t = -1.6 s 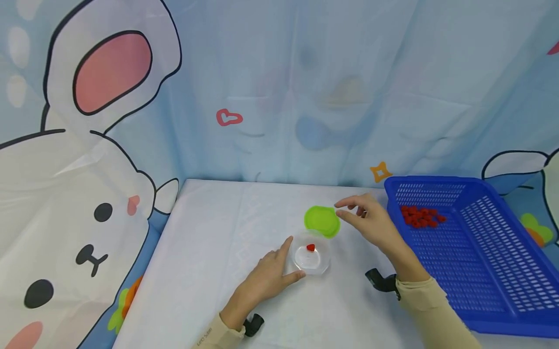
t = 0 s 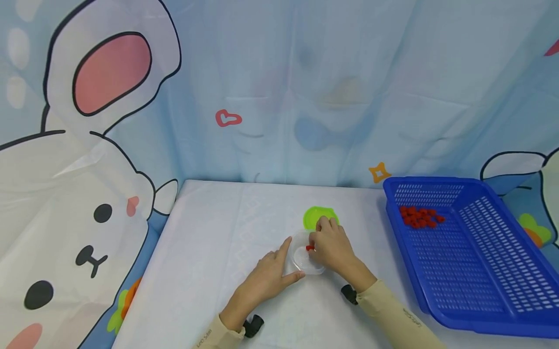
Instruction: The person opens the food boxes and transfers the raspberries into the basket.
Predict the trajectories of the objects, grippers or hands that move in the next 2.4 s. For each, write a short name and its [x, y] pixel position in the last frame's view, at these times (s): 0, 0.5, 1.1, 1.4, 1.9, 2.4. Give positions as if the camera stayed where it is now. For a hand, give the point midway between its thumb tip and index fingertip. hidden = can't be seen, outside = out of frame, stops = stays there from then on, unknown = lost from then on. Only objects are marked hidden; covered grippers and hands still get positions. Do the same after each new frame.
red raspberry: [309, 248] [310, 246] [331, 228] [361, 212] [415, 195] [430, 211]
right hand: [327, 247] [328, 246] [348, 228] [378, 214] [429, 197] [447, 208]

